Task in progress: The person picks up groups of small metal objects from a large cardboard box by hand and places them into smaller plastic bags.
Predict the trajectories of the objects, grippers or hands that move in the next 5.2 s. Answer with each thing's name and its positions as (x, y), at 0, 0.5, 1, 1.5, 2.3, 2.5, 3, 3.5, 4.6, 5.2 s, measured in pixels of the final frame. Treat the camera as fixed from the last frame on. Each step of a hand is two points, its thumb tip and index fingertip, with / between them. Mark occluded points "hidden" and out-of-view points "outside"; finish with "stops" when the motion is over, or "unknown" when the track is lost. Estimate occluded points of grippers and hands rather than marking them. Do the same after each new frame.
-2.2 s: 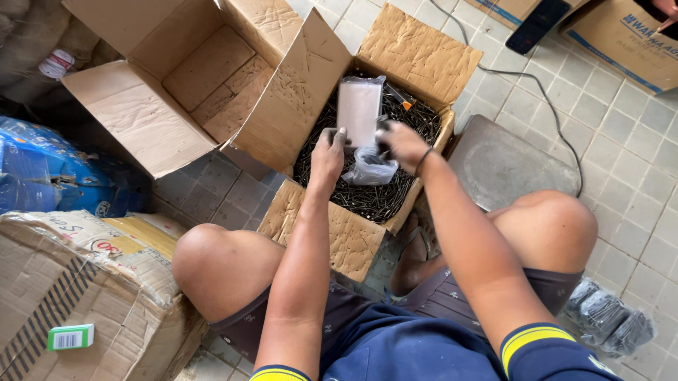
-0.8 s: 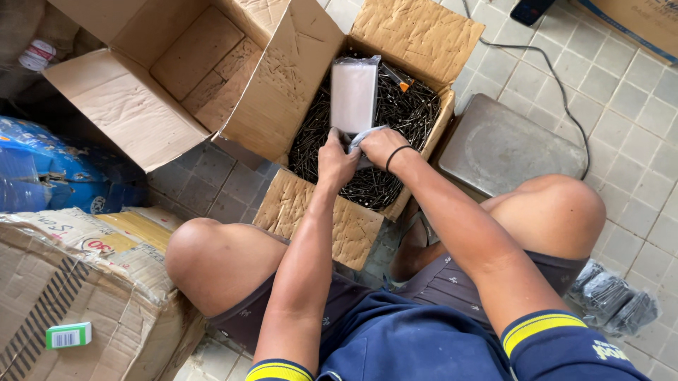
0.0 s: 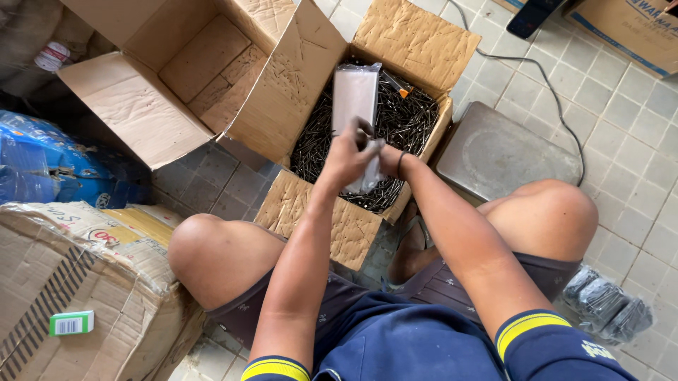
small translucent plastic bag: (367, 175) (378, 141) (373, 144) (369, 148) (355, 138) (351, 139) (354, 142) (353, 157) (372, 166) (373, 172)
left hand: (382, 149)/(376, 135) (353, 145)/(358, 139) (350, 140)/(350, 140) (345, 141)/(349, 143) (329, 117)/(354, 126) (325, 121)/(359, 115) (316, 125)/(353, 117) (321, 130)/(358, 136) (368, 173)/(371, 164) (372, 161)/(362, 165)
right hand: (370, 180)/(370, 168) (376, 181)/(374, 167) (352, 185)/(351, 169) (345, 181)/(344, 162) (342, 148)/(343, 125) (348, 146)/(354, 131) (360, 143)/(363, 124) (357, 158)/(355, 138) (377, 154)/(382, 142) (360, 152)/(363, 158)

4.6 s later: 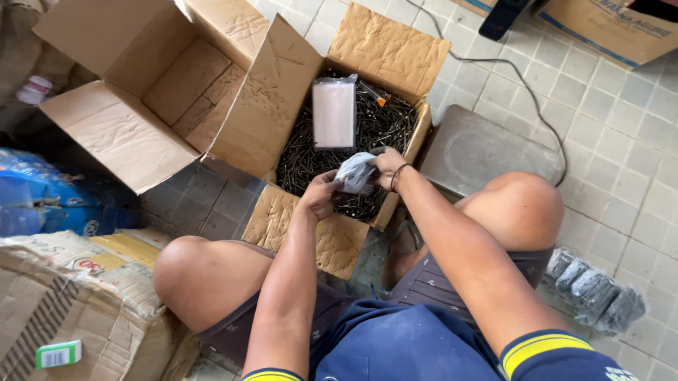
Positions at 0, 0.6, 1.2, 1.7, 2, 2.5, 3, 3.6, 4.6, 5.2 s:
small translucent plastic bag: (356, 174) (358, 179) (350, 155) (351, 168) (350, 167) (351, 172) (351, 169) (347, 174) stops
left hand: (352, 181)/(355, 172) (355, 169)/(347, 173) (348, 142)/(340, 146) (341, 149)/(341, 157) (334, 145)/(340, 152) (353, 179)/(333, 149) (349, 165)/(322, 147) (337, 140)/(330, 139) (320, 135)/(321, 141) (315, 139)/(315, 143)
right hand: (360, 161)/(365, 150) (342, 161)/(347, 167) (339, 138)/(337, 140) (333, 146)/(340, 160) (339, 150)/(356, 166) (365, 147)/(373, 123) (368, 157)/(371, 139) (371, 155)/(370, 145) (362, 160)/(365, 145) (357, 156)/(373, 138)

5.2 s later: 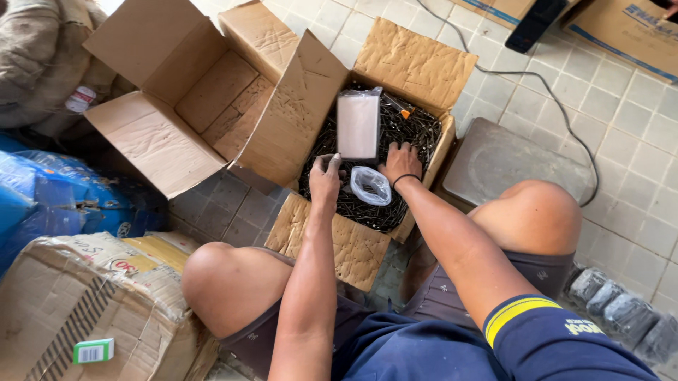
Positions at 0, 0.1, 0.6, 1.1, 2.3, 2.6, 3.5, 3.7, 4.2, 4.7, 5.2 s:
handful of dark metal nails: hidden hidden hidden (409, 145) (358, 157) (358, 158) (359, 172) (356, 173) (359, 171) (363, 164) (362, 173)
left hand: (339, 153)/(339, 156) (338, 153)/(339, 156) (334, 151)/(338, 154) (331, 142)/(335, 145) (334, 141)/(351, 136) (337, 142)/(352, 138) (361, 153)/(370, 143) (353, 143)/(365, 139) (361, 143)/(370, 150) (361, 146)/(367, 137) (337, 135)/(348, 125)
right hand: (379, 169)/(395, 152) (384, 159)/(395, 151) (390, 162)/(397, 157) (399, 155)/(401, 152) (362, 162)/(368, 157) (370, 157)/(369, 152) (345, 185)/(341, 178) (347, 188)/(341, 183) (344, 184)/(343, 179) (350, 178)/(350, 169) (352, 160)/(353, 162)

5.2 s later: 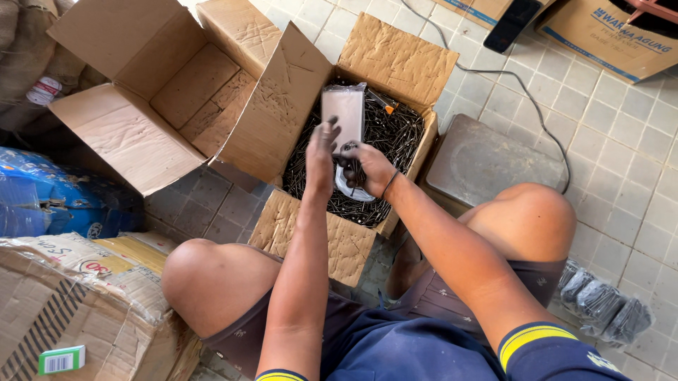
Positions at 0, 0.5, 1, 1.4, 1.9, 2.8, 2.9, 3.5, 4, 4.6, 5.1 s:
handful of dark metal nails: (351, 165) (359, 147) (348, 155) (367, 154) (350, 163) hidden hidden hidden hidden hidden hidden
left hand: (326, 126)/(337, 117) (318, 138)/(342, 133) (324, 132)/(330, 133) (333, 147)/(311, 151) (353, 179)/(345, 182) (346, 177)/(339, 176) (345, 175)/(338, 172) (341, 169)/(338, 166) (350, 181)/(342, 178) (345, 181)/(337, 179) (349, 187)/(334, 176)
right hand: (341, 152)/(342, 155) (381, 112)/(353, 123) (334, 146)/(340, 137) (355, 148)/(355, 143) (336, 169)/(346, 150) (342, 188)/(338, 176) (339, 195)/(338, 176) (358, 171)/(362, 176) (356, 191)/(360, 183) (370, 187)/(369, 173) (386, 136)/(388, 115)

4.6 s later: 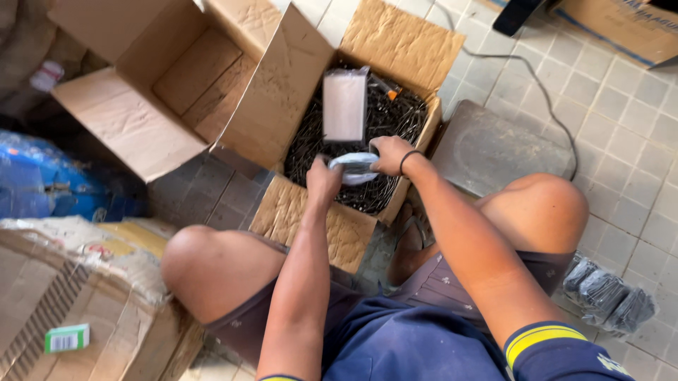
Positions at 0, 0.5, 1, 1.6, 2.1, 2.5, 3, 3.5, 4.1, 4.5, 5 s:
small translucent plastic bag: (355, 167) (354, 165) (354, 164) (351, 163) (350, 163) (351, 159) (346, 178) stops
handful of dark metal nails: hidden hidden hidden hidden hidden hidden (408, 108) (365, 118) (331, 158) (341, 157) (347, 153)
left hand: (342, 167)/(335, 165) (347, 173)/(332, 161) (348, 172)/(330, 164) (346, 168)/(333, 162) (340, 163)/(330, 160) (339, 153)/(329, 151) (305, 122)/(318, 136) (300, 128)/(323, 119) (318, 136)/(330, 125) (332, 142)/(343, 127) (332, 129)/(339, 127)
right hand: (368, 173)/(368, 159) (385, 121)/(387, 100) (365, 109)/(376, 87) (365, 118)/(372, 93) (372, 104)/(372, 89) (377, 113)/(377, 103) (399, 109)/(404, 109) (367, 123)/(379, 122) (323, 184)/(321, 164) (332, 169)/(331, 169) (337, 146)/(338, 157)

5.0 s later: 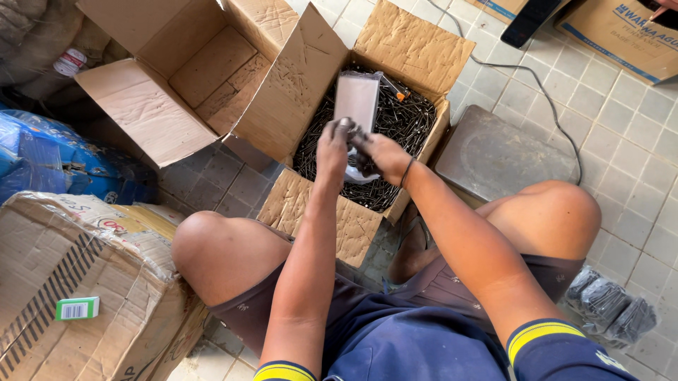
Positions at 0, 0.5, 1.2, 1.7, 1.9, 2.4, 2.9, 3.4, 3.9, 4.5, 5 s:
left hand: (345, 126)/(352, 125) (309, 130)/(323, 130) (357, 133)/(361, 117) (358, 138)/(357, 127) (357, 139)/(354, 133) (363, 150)/(362, 144) (358, 170)/(343, 176) (353, 173)/(342, 173) (354, 178)/(346, 177) (355, 175)/(337, 172) (352, 177)/(338, 172)
right hand: (349, 143)/(350, 153) (343, 143)/(343, 144) (342, 153)/(343, 153) (347, 145)/(347, 148) (344, 149)/(343, 156) (351, 161)/(354, 162) (349, 167)/(351, 161) (355, 175)/(359, 176) (376, 164)/(371, 171) (412, 142)/(402, 130) (401, 139)/(401, 140)

